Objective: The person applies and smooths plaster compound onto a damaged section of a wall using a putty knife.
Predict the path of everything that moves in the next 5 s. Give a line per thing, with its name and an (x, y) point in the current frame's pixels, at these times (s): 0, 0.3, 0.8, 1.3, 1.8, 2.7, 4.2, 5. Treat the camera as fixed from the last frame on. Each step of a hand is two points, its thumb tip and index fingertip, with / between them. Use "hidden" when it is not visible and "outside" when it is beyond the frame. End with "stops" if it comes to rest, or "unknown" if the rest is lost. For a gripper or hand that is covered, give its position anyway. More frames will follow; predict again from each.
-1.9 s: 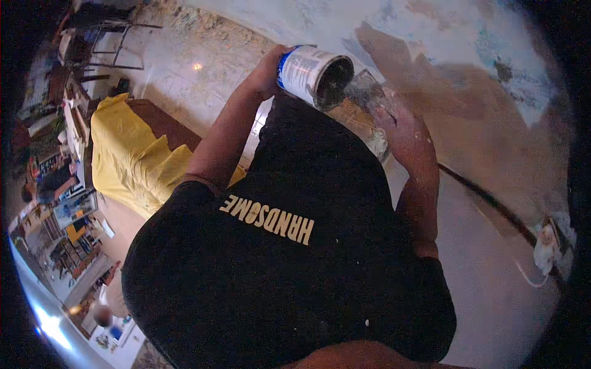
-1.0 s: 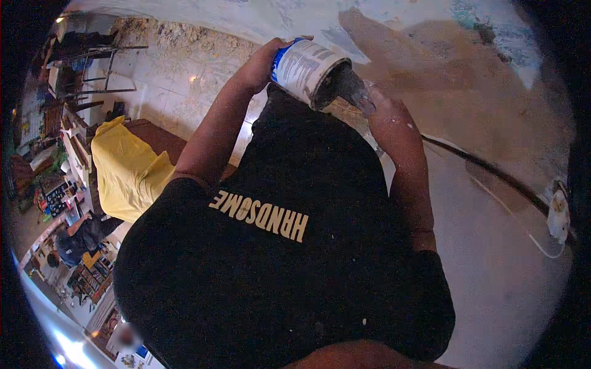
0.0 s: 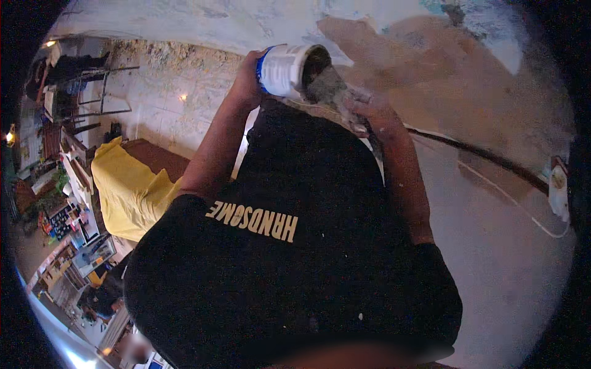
white and blue plaster can: (294, 72) (300, 74) (309, 82) (307, 89) (307, 92) (297, 97) (309, 92) (308, 92)
metal putty knife: (344, 102) (398, 100) (450, 68) (476, 66) (479, 66) (498, 77) (487, 73) (486, 74)
left hand: (264, 52)/(287, 52) (269, 59)/(294, 59) (297, 79)/(308, 69) (295, 90)/(306, 70) (284, 66)/(307, 71) (273, 75)/(296, 78) (285, 72)/(305, 78) (285, 69)/(309, 78)
right hand: (347, 102)/(342, 95) (420, 91)/(395, 85) (440, 76)/(454, 60) (472, 78)/(457, 46) (475, 76)/(462, 42) (494, 88)/(479, 52) (483, 82)/(472, 48) (483, 86)/(473, 53)

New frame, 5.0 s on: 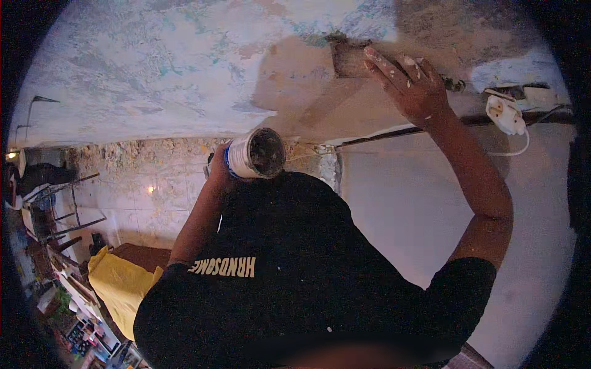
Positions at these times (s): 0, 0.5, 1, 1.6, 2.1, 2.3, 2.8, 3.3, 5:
white and blue plaster can: (255, 154) (261, 153) (260, 154) (231, 153) (186, 137) (179, 130) (174, 120) (181, 122) (175, 125)
metal putty knife: (390, 67) (386, 68) (359, 78) (323, 79) (300, 68) (294, 64) (281, 53) (290, 61) (290, 63)
left hand: (228, 142)/(250, 141) (234, 140)/(254, 140) (232, 141)/(254, 141) (212, 142)/(230, 133) (195, 129)/(210, 120) (186, 119)/(204, 113) (186, 137)/(198, 119) (195, 144)/(204, 125) (189, 152)/(196, 129)
right hand: (392, 78)/(370, 57) (389, 79)/(368, 58) (366, 94)/(363, 82) (334, 72)/(326, 78) (320, 64)/(296, 69) (321, 61)/(293, 62) (313, 52)/(285, 44) (317, 64)/(290, 59) (311, 57)/(287, 56)

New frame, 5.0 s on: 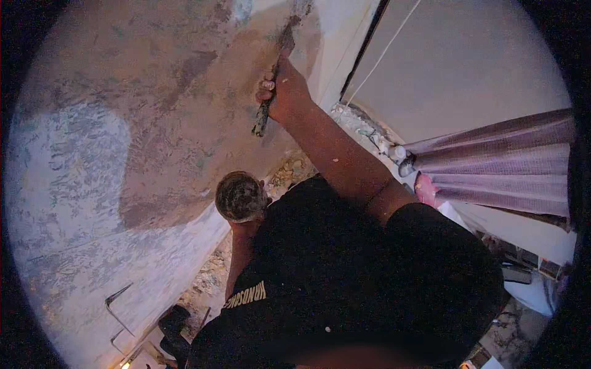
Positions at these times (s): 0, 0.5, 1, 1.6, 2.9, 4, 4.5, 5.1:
white and blue plaster can: (241, 197) (242, 194) (243, 193) (265, 163) (306, 147) (295, 140) (303, 133) (304, 133)
metal putty knife: (278, 68) (282, 68) (283, 68) (316, 124) (332, 119) (339, 113) (349, 76) (339, 43)
left hand: (271, 202)/(259, 183) (268, 202)/(254, 180) (271, 198)/(258, 179) (231, 162)/(257, 146) (272, 139)/(286, 134) (268, 138)/(280, 137) (297, 147)/(293, 131) (319, 152)/(288, 138)
right hand: (284, 52)/(272, 66) (290, 51)/(282, 64) (294, 50)/(285, 62) (319, 127)/(319, 119) (344, 114)/(326, 117) (350, 107)/(344, 106) (355, 72)/(340, 76) (349, 46)/(333, 50)

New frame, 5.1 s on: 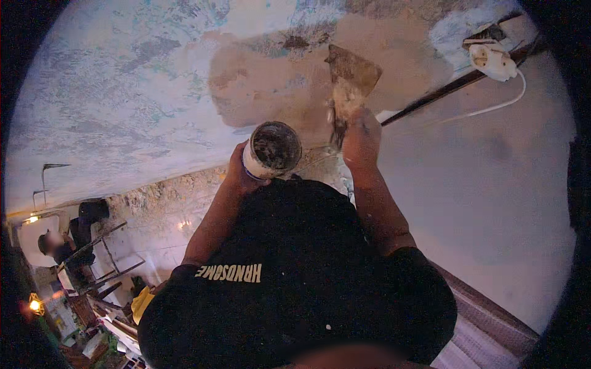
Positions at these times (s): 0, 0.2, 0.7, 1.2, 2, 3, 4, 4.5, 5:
white and blue plaster can: (272, 150) (270, 154) (264, 160) (265, 160) (271, 159) (269, 157) (270, 159) (265, 162) (262, 161)
metal putty knife: (347, 95) (335, 90) (333, 69) (335, 66) (339, 68) (354, 63) (357, 59) (355, 58) (354, 67)
left hand: (268, 176)/(257, 144) (266, 173)/(258, 144) (266, 184)/(252, 151) (264, 189)/(249, 152) (268, 178)/(263, 151) (264, 158)/(262, 149) (269, 179)/(260, 152) (263, 182)/(263, 155) (261, 178)/(254, 154)
right hand: (352, 106)/(337, 98) (335, 94)/(334, 80) (341, 74)/(333, 63) (343, 76)/(330, 60) (347, 77)/(335, 61) (357, 67)/(356, 68) (361, 63)/(363, 69) (356, 63)/(358, 68) (358, 70)/(361, 71)

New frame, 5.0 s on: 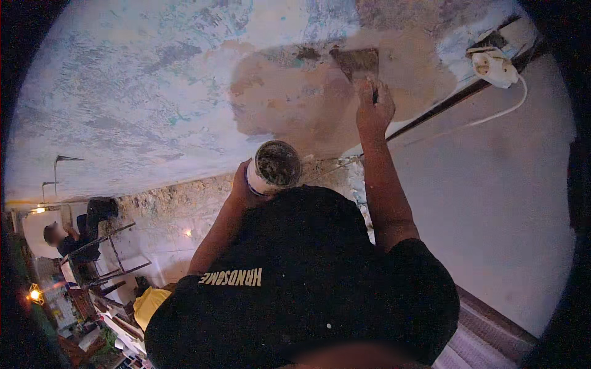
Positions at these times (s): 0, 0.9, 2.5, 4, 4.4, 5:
white and blue plaster can: (273, 168) (282, 166) (280, 160) (269, 166) (263, 146) (254, 143)
metal putty knife: (363, 78) (363, 77) (332, 104) (338, 109) (325, 129) (305, 154)
left hand: (272, 185)/(266, 161) (270, 168)/(276, 158) (255, 150)/(273, 149) (242, 158)/(265, 157) (258, 155)/(258, 141) (230, 146)/(252, 137)
right hand: (367, 80)/(370, 82) (364, 84)/(364, 90) (331, 118)/(332, 97) (340, 112)/(330, 110) (328, 131)/(321, 132) (325, 166)/(314, 154)

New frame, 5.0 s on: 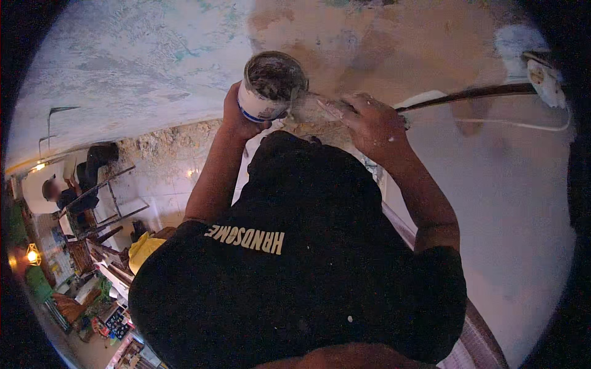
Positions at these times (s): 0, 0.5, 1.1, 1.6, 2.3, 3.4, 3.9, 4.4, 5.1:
white and blue plaster can: (272, 86) (271, 90) (255, 91) (260, 103) (263, 101) (279, 106) (254, 103) (238, 104) (235, 101)
metal putty knife: (331, 106) (349, 91) (356, 93) (342, 92) (327, 104) (369, 67) (352, 36) (345, 32) (324, 24)
left hand: (244, 87)/(270, 79) (233, 77)/(261, 71) (220, 82)/(249, 77) (233, 88)/(262, 91) (229, 85)/(251, 85) (255, 104)/(268, 94) (248, 118)/(246, 89) (221, 101)/(231, 90) (226, 122)/(224, 95)
right hand: (351, 123)/(341, 108) (353, 95)/(352, 99) (359, 102)/(364, 101) (361, 94)/(336, 86) (345, 114)/(339, 100) (359, 86)/(364, 70) (334, 45)/(367, 34) (322, 34)/(365, 31) (297, 29)/(336, 28)

